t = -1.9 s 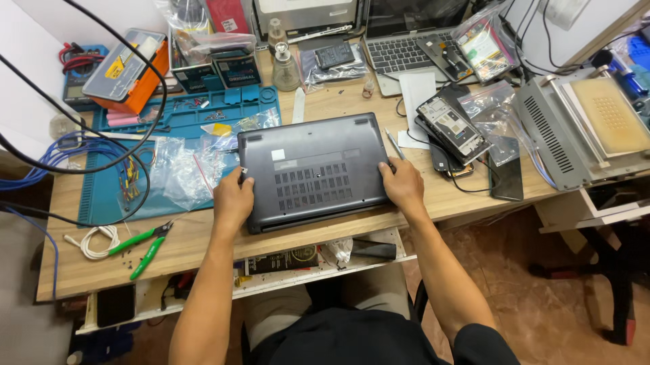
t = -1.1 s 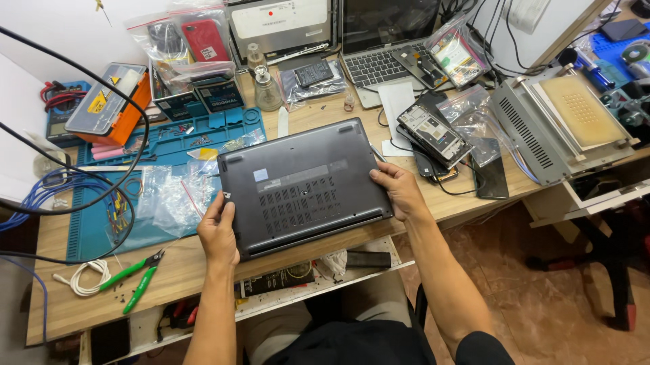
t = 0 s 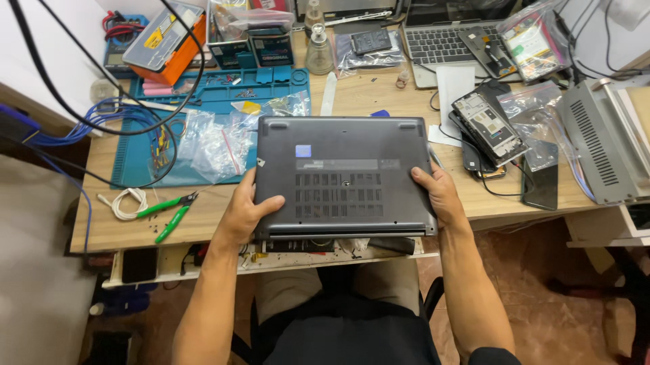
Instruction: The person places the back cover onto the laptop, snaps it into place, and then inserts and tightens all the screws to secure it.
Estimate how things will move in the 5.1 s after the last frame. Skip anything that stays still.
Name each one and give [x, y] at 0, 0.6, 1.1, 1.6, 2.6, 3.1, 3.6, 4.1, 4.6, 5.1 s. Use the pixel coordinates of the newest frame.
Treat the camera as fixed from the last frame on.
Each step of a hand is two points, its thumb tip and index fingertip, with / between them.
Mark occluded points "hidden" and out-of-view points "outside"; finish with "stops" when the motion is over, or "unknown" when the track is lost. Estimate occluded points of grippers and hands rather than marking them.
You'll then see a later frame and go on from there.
dark gray laptop with back cover: [345, 176] [338, 150] [340, 143] [330, 129] [348, 189] [340, 273] [345, 304] [340, 304] [344, 297] [336, 295]
left hand: [288, 201]/[275, 165] [278, 183]/[278, 185] [331, 202]/[331, 207] [391, 215]/[384, 212] [258, 157]/[272, 160] [248, 234]/[250, 240] [275, 260]/[275, 257] [332, 264]/[312, 273] [366, 259]/[351, 267] [350, 260]/[331, 268]
right hand: [413, 173]/[412, 167] [409, 163]/[413, 161] [413, 164]/[419, 159] [402, 157]/[409, 151] [421, 192]/[422, 176] [418, 273]/[412, 247] [424, 248]/[419, 246] [398, 259]/[395, 251] [396, 261]/[394, 252] [408, 266]/[398, 264]

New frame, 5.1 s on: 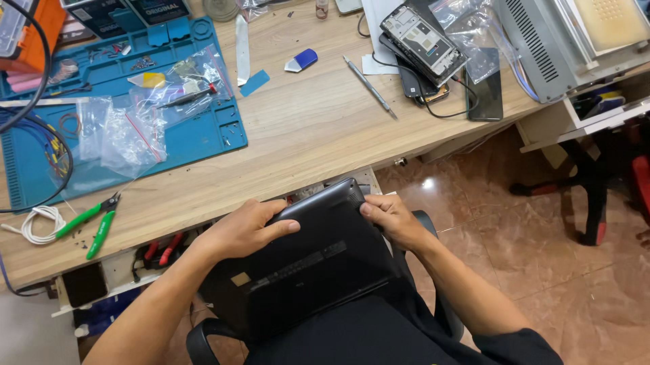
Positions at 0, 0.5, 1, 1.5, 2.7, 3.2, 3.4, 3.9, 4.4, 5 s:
dark gray laptop with back cover: [300, 262] [290, 260] [291, 260] [281, 251] [288, 205] [269, 158] [269, 151] [273, 145] [271, 140] [269, 137]
left hand: [298, 225]/[282, 238] [285, 224]/[272, 237] [280, 222]/[270, 237] [275, 205]/[247, 215] [279, 247]/[273, 229] [270, 195]/[268, 196] [278, 193]/[273, 187] [277, 179]/[277, 177] [272, 196]/[291, 202] [267, 210]/[274, 214]
right hand: [369, 212]/[360, 213] [369, 247]/[358, 243] [376, 255]/[359, 243] [362, 245]/[353, 234] [296, 162]/[293, 143] [338, 151]/[338, 121] [343, 164]/[342, 137] [339, 187]/[317, 159] [335, 187]/[319, 158] [198, 95]/[191, 91]

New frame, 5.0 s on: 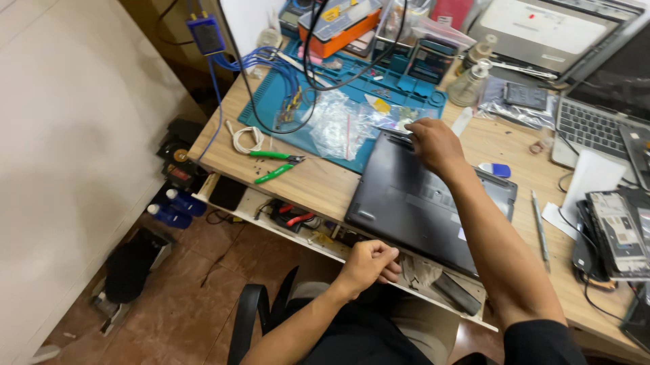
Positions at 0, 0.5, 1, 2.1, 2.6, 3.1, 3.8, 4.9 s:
red-capped precision screwdriver: [400, 133] [430, 133] [468, 133] [437, 168] [424, 155] [427, 140] [415, 126] [388, 126]
tiny black screw: hidden hidden hidden hidden [394, 149] [395, 138] [388, 128] hidden
left hand: [399, 256]/[398, 262] [259, 167]/[257, 166] [259, 166]/[258, 164] [373, 151]/[372, 147] [389, 150]/[384, 128] [388, 145]/[379, 125] [380, 166]/[382, 151] [376, 166]/[377, 152]
right hand: [410, 140]/[407, 134] [413, 138]/[407, 132] [468, 145]/[468, 136] [438, 181]/[438, 170] [428, 165]/[422, 158] [431, 147]/[433, 142] [414, 134]/[419, 128] [395, 128]/[394, 124]

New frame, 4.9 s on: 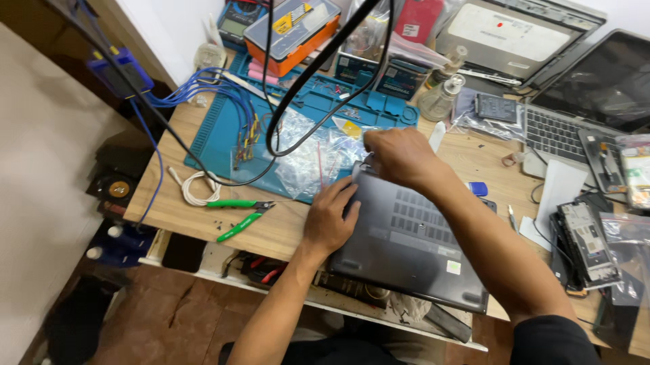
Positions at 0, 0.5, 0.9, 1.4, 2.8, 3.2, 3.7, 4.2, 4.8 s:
red-capped precision screwdriver: [368, 162] hidden hidden hidden [496, 196] [564, 227] [582, 239] [555, 218] [543, 212]
tiny black screw: hidden hidden hidden hidden [441, 189] [501, 213] [532, 228] [527, 212] [515, 209]
left hand: [359, 208]/[358, 190] [217, 220]/[216, 214] [231, 215]/[228, 209] [229, 211]/[226, 212] [439, 199]/[431, 189] [496, 220]/[488, 208] [516, 235]/[512, 222] [476, 237]/[478, 203] [469, 236]/[470, 206]
right hand: [376, 163]/[374, 158] [377, 163]/[385, 153] [382, 165]/[380, 151] [375, 164]/[385, 155] [496, 206]/[497, 199] [558, 235]/[561, 228] [570, 244]/[570, 239] [551, 223]/[552, 218] [538, 215]/[537, 210]

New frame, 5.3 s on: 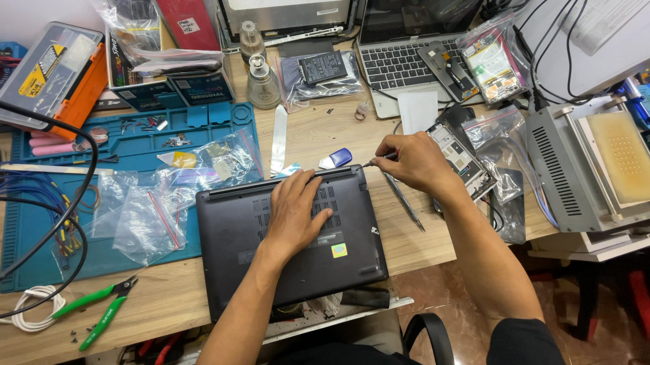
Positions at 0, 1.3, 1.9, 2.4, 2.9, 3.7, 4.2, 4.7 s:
red-capped precision screwdriver: [382, 160] [362, 162] [376, 144] [382, 144] [380, 149] [371, 164] [334, 264] [338, 268]
left hand: [330, 217]/[321, 185] [318, 232]/[307, 202] [62, 364]/[66, 354] [104, 358]/[88, 349] [96, 340]/[91, 333] [194, 295]/[177, 288] [288, 270]/[276, 248] [294, 272]/[280, 252]
right hand: [379, 166]/[378, 160] [358, 165]/[371, 156] [370, 158]/[373, 136] [379, 156]/[380, 136] [376, 157]/[386, 150] [374, 170]/[378, 165] [336, 274]/[333, 265] [334, 280]/[332, 270]

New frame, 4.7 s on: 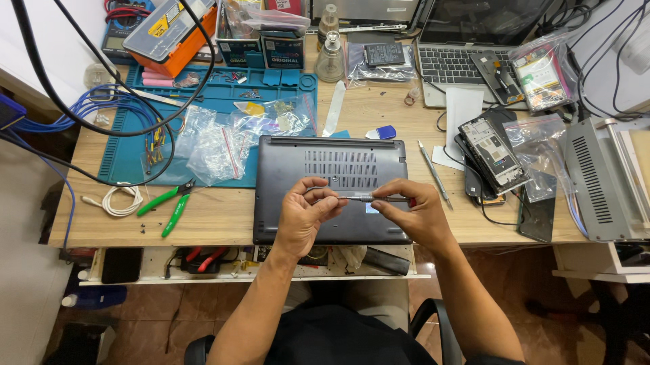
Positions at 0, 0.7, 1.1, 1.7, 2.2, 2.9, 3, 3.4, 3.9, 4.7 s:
red-capped precision screwdriver: [378, 200] [363, 176] [349, 173] [338, 172] [342, 171] [341, 168] [335, 171] [341, 172] stops
tiny black screw: [341, 198] [333, 175] [326, 175] hidden hidden hidden hidden hidden hidden hidden
left hand: [336, 204]/[326, 189] [335, 214]/[331, 192] [334, 215]/[330, 193] [333, 216]/[328, 194] [343, 213]/[335, 188] [319, 222]/[311, 201] [276, 224]/[268, 209] [157, 234]/[149, 228] [119, 243]/[126, 246] [250, 240]/[251, 240]
right hand: [372, 210]/[373, 200] [361, 181]/[361, 175] [351, 178]/[351, 173] [342, 173]/[351, 173] [343, 180]/[343, 174] [345, 175]/[347, 166] [333, 173]/[363, 167] [342, 176]/[361, 168] [342, 174]/[367, 167] [346, 175]/[358, 169]

